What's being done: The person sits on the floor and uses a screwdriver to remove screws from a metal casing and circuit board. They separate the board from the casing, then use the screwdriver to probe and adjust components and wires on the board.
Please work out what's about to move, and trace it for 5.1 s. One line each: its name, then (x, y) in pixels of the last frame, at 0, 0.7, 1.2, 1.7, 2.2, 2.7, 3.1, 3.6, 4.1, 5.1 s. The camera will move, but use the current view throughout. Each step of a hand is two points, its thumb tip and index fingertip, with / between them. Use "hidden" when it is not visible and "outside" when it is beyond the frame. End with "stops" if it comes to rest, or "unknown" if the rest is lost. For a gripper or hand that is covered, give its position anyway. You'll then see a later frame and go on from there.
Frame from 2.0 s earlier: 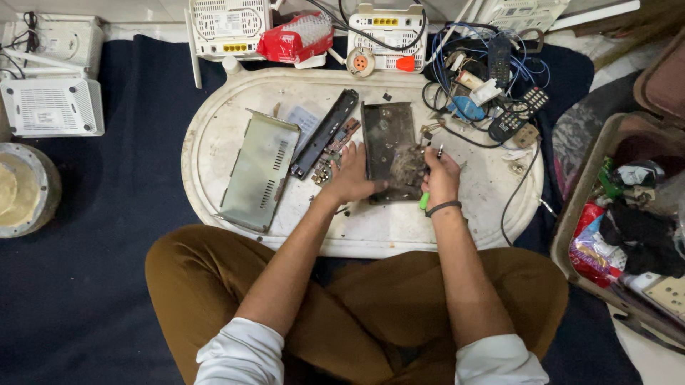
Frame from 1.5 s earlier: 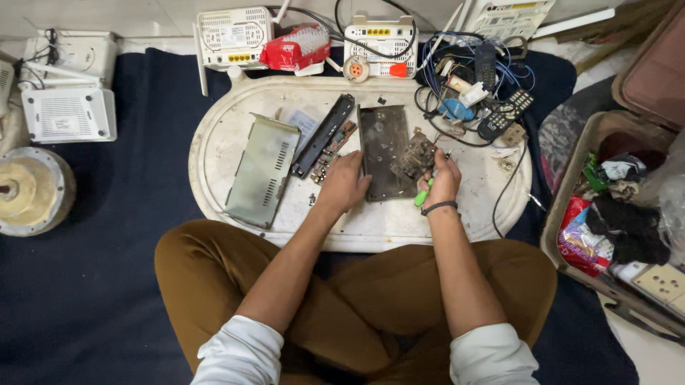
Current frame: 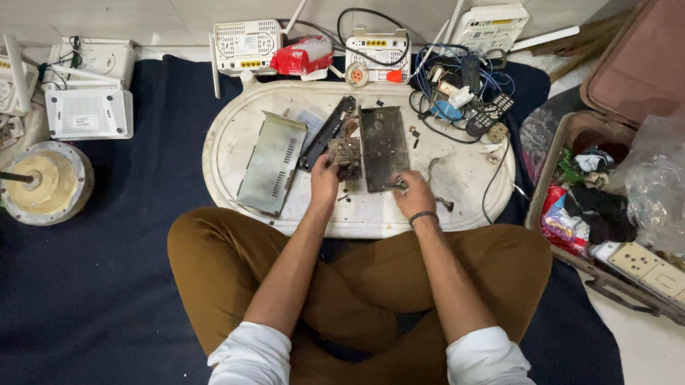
green-handled screwdriver: (402, 185) (414, 169) (439, 169) (431, 179) (403, 193) (408, 182) (408, 169) (445, 167) (443, 188) (422, 193)
dark metal casing base: (384, 148) (387, 127) (407, 104) (389, 119) (347, 132) (340, 140) (365, 162) (402, 167) (435, 138) (405, 140)
green circuit board with wires: (345, 157) (340, 156) (356, 168) (359, 166) (356, 177) hidden hidden hidden (360, 165) (342, 187)
left hand: (336, 166)/(338, 155) (328, 160)/(330, 155) (349, 167)/(349, 162) (353, 164)/(349, 156) (322, 130)/(348, 134) (309, 126)/(360, 123) (335, 140)/(384, 147) (356, 141)/(384, 153) (366, 173)/(354, 151) (356, 176)/(353, 173)
right hand: (395, 190)/(395, 176) (402, 168)/(404, 160) (437, 147)/(433, 146) (435, 155)/(434, 154) (387, 178)/(385, 182) (399, 158)/(391, 154) (412, 152)/(398, 150) (438, 157)/(433, 156) (468, 163)/(465, 161) (433, 167)/(432, 166)

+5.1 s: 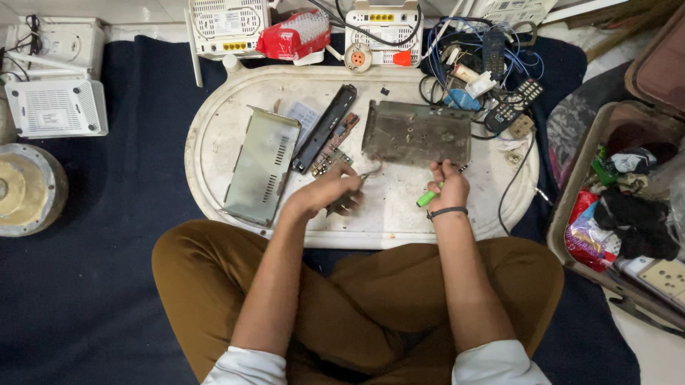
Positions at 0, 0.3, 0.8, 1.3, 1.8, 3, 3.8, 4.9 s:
green-handled screwdriver: (435, 191) (425, 204) (415, 184) (387, 180) (382, 178) (385, 178) stops
dark metal casing base: (417, 134) (408, 131) (396, 127) stops
green circuit board with wires: (345, 195) (353, 173) (360, 164) (367, 163) (370, 166) stops
left hand: (360, 185)/(356, 178) (337, 155)/(376, 143) (341, 150)/(377, 139) (348, 150)/(379, 136) (354, 155)/(381, 138) (356, 160)/(373, 150) stops
right hand: (448, 163)/(447, 161) (430, 164)/(426, 166) (421, 157)/(413, 149) (377, 175)/(377, 164) stops

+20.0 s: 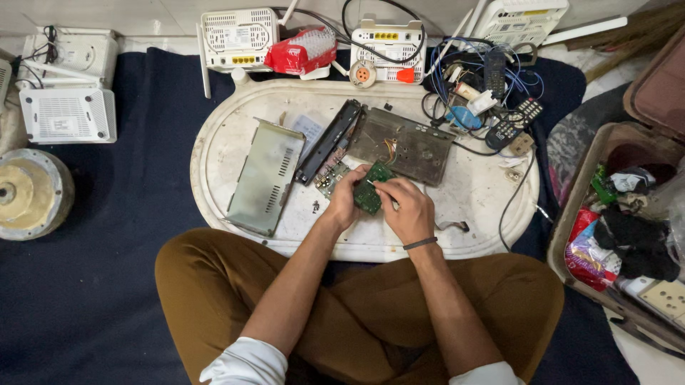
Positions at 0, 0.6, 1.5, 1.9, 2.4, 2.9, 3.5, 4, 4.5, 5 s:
green-handled screwdriver: (390, 199) (394, 192) (415, 213) (415, 197) (412, 198) (418, 195) (406, 190) (395, 192) (390, 184) (395, 194)
green circuit board with wires: (371, 187) (372, 184) (383, 196) (380, 192) (384, 183) (386, 180) (371, 185) (363, 192) (362, 190) (359, 196)
left hand: (361, 174)/(376, 173) (367, 173)/(376, 162) (373, 196)/(377, 178) (373, 188)/(375, 176) (374, 187)/(379, 170) (381, 191)/(383, 167) (354, 176)/(364, 175) (350, 175)/(356, 180) (354, 174)/(355, 181) (353, 178)/(352, 187)
right hand: (379, 192)/(377, 183) (382, 188)/(384, 177) (400, 196)/(401, 188) (395, 189)/(402, 172) (400, 181)/(403, 179) (400, 184)/(403, 181) (397, 184)/(390, 171) (383, 184)/(383, 174) (382, 181)/(382, 178) (383, 188)/(384, 186)

